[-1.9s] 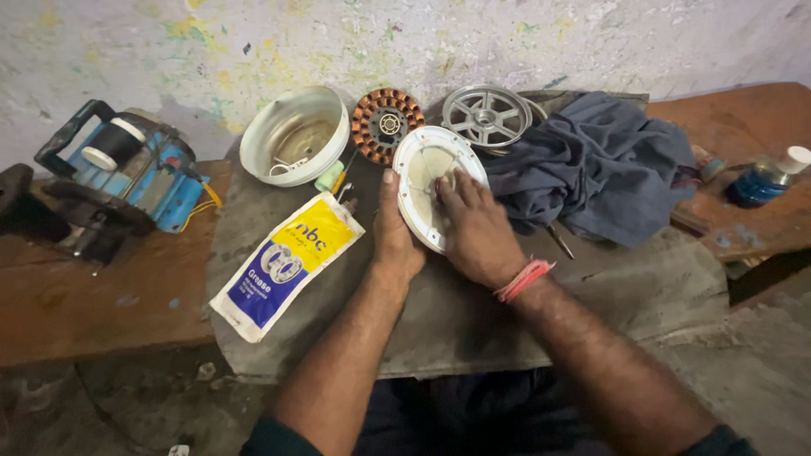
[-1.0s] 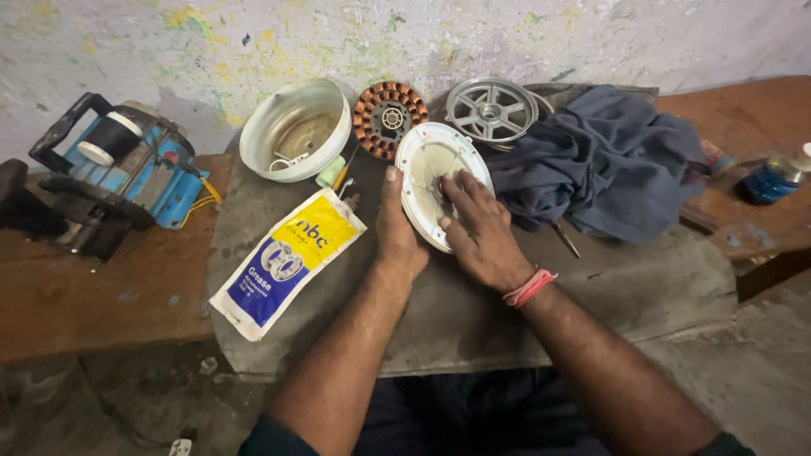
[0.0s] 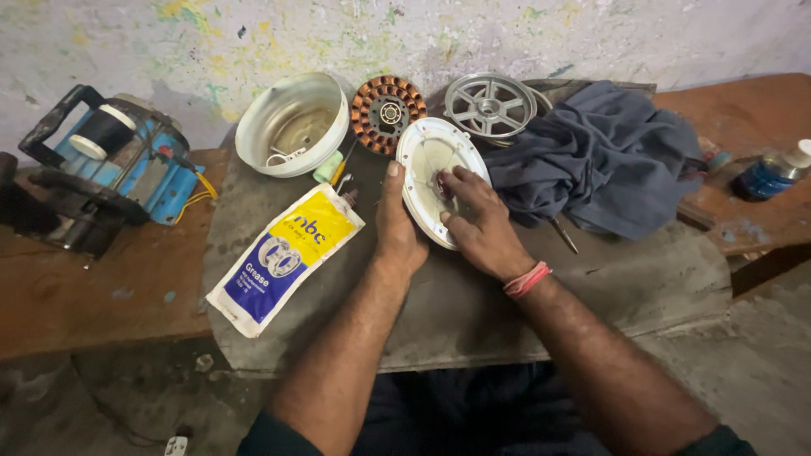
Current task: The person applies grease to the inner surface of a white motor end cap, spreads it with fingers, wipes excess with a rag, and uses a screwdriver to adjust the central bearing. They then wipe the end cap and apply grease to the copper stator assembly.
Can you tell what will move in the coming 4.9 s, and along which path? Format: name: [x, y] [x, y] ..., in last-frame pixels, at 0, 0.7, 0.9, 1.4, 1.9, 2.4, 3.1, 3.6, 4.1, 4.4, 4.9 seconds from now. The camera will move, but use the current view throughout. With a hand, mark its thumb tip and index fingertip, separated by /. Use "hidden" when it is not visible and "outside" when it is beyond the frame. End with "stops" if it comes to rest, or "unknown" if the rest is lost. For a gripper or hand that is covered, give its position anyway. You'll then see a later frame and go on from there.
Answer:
right hand: [447, 219]/[446, 175] [451, 221]/[451, 181] [450, 221]/[450, 191] [447, 226]/[442, 198] [454, 216]/[438, 172] [475, 226]/[450, 199] [442, 217]/[439, 183] [455, 217]/[438, 175] [454, 206]/[457, 166] [444, 222]/[445, 179] [450, 228]/[441, 191]

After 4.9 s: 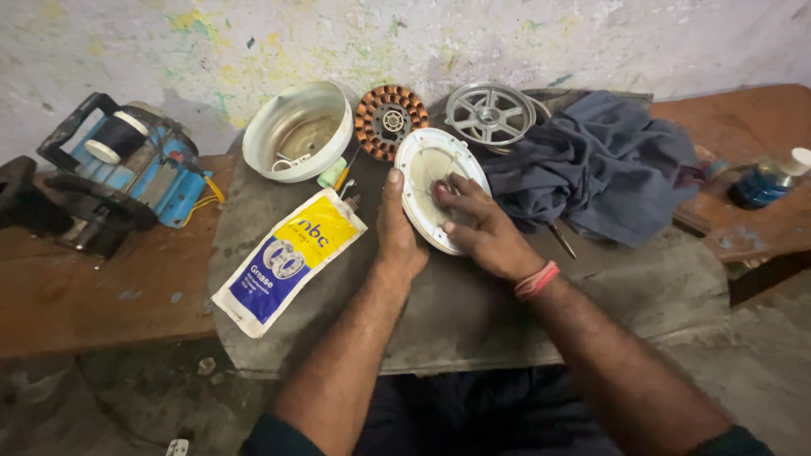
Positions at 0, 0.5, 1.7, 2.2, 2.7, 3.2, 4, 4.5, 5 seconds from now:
right hand: [452, 231]/[443, 194] [465, 225]/[448, 186] [444, 225]/[440, 188] [453, 222]/[449, 186] [451, 231]/[448, 201] [452, 257]/[485, 182] [451, 219]/[463, 176] [448, 228]/[444, 176] [445, 229]/[432, 190]

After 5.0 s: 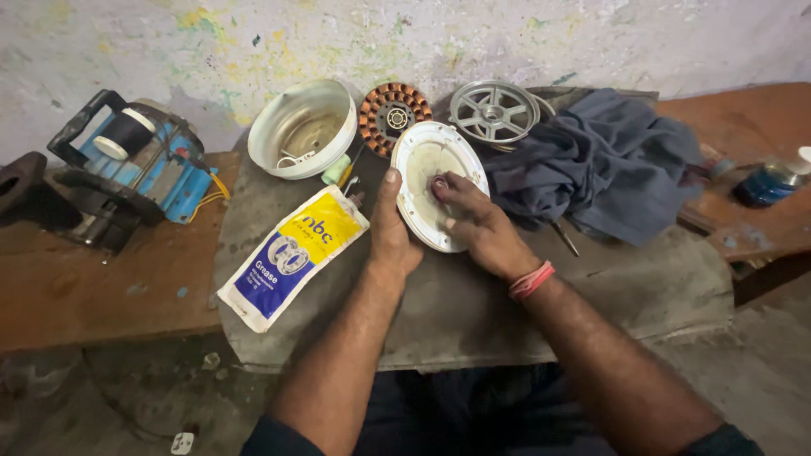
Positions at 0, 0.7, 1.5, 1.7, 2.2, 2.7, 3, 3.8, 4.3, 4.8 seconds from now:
right hand: [448, 227]/[434, 188] [466, 227]/[451, 194] [442, 221]/[435, 191] [468, 198]/[455, 177] [456, 227]/[441, 188] [437, 221]/[440, 179] [438, 224]/[434, 189] [442, 224]/[440, 186] [450, 218]/[449, 185] [448, 232]/[439, 201]

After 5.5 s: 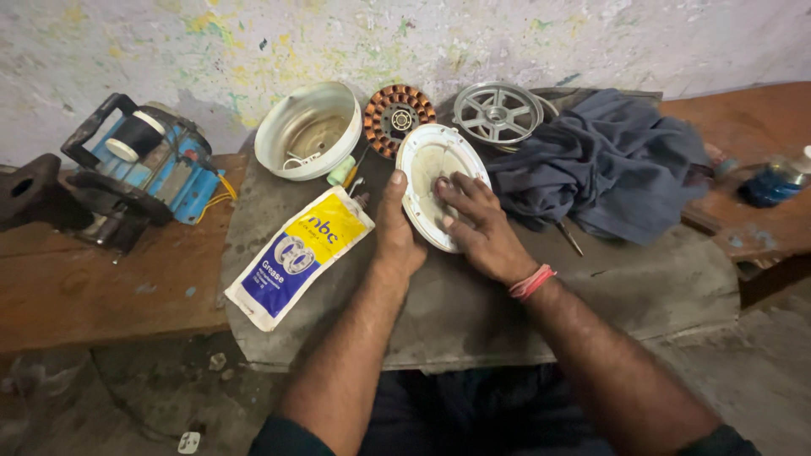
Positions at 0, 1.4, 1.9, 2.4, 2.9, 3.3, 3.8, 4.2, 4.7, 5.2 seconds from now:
white motor end cap: [444, 189] [456, 185] [471, 218] [479, 224] stops
yellow and blue grease pouch: [300, 253] [300, 253] [300, 253] [306, 254] [412, 244] [418, 244] [421, 243] [416, 249] [421, 253] [423, 254]
left hand: [392, 177]/[428, 162] [422, 178]/[436, 173] [368, 180]/[346, 159] [363, 204]/[337, 186] [454, 181]/[440, 159] [451, 176]/[433, 157] [443, 173]/[426, 157] [446, 179]/[429, 153] [447, 182]/[429, 165] [449, 184]/[431, 166]
right hand: [450, 227]/[441, 191] [459, 245]/[484, 189] [516, 251]/[496, 200] [596, 198]/[506, 175] [543, 153]/[466, 127] [534, 167]/[470, 131] [548, 172]/[501, 130] [456, 202]/[480, 135] [449, 204]/[476, 145] [555, 150]/[487, 139]

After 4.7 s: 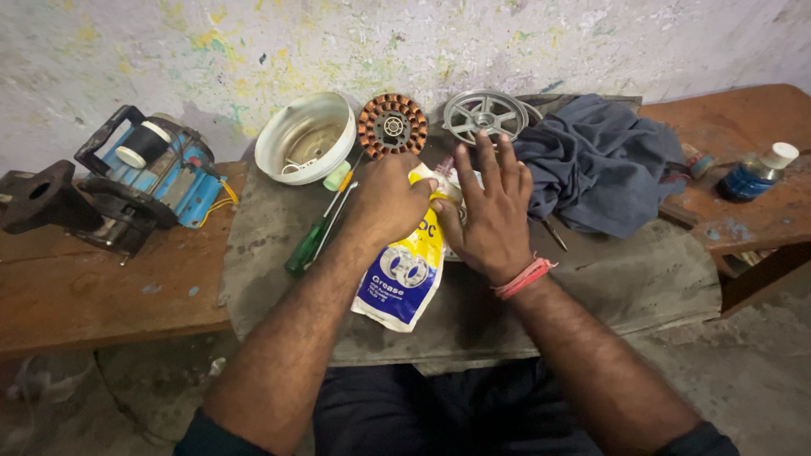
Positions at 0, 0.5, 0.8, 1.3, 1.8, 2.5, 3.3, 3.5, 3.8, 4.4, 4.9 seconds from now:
yellow and blue grease pouch: [408, 247] [410, 248] [412, 246] [411, 239] [413, 243] [421, 252] [281, 246] [286, 248] [297, 252] stops
blue-grey rag: [592, 165] [592, 165] [592, 165] [592, 165] [592, 165] [592, 165] [595, 163] [592, 163] [591, 163] [607, 158] [605, 153]
left hand: [433, 182]/[417, 166] [435, 183]/[419, 167] [436, 185]/[422, 170] [426, 180]/[412, 164] [434, 181]/[420, 171] [444, 189]/[431, 183] [316, 195]/[309, 175] [319, 202]/[309, 182] [359, 186]/[346, 167] [531, 183]/[550, 133] [530, 162]/[523, 150]
right hand: [436, 202]/[460, 146] [533, 150]/[470, 141] [527, 158]/[453, 145] [524, 171]/[460, 168] [504, 180]/[449, 169] [481, 187]/[467, 145] [539, 196]/[549, 162] [548, 183]/[557, 178] [555, 170]/[574, 180] [565, 167]/[573, 164] [560, 166]/[572, 166]

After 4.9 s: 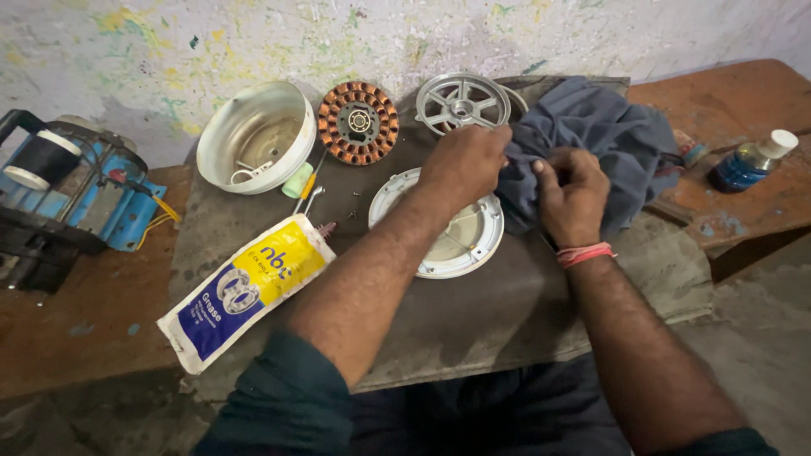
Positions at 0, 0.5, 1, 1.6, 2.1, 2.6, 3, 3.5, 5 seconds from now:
white motor end cap: [444, 228] [439, 218] [427, 165] stops
left hand: [506, 161]/[498, 149] [415, 200]/[392, 187] [406, 147]/[388, 133] [400, 162]/[407, 138] [400, 163]/[408, 144] [399, 160]/[405, 131] [400, 158]/[406, 139] [402, 157]/[402, 135] [394, 160]/[394, 135]
right hand: [539, 165]/[551, 164] [549, 161]/[566, 149] [556, 154]/[567, 144] [435, 211]/[435, 172] [434, 216]/[432, 175] [429, 229]/[433, 221] [408, 227]/[410, 208] [412, 235]/[404, 203] [504, 212]/[505, 188]

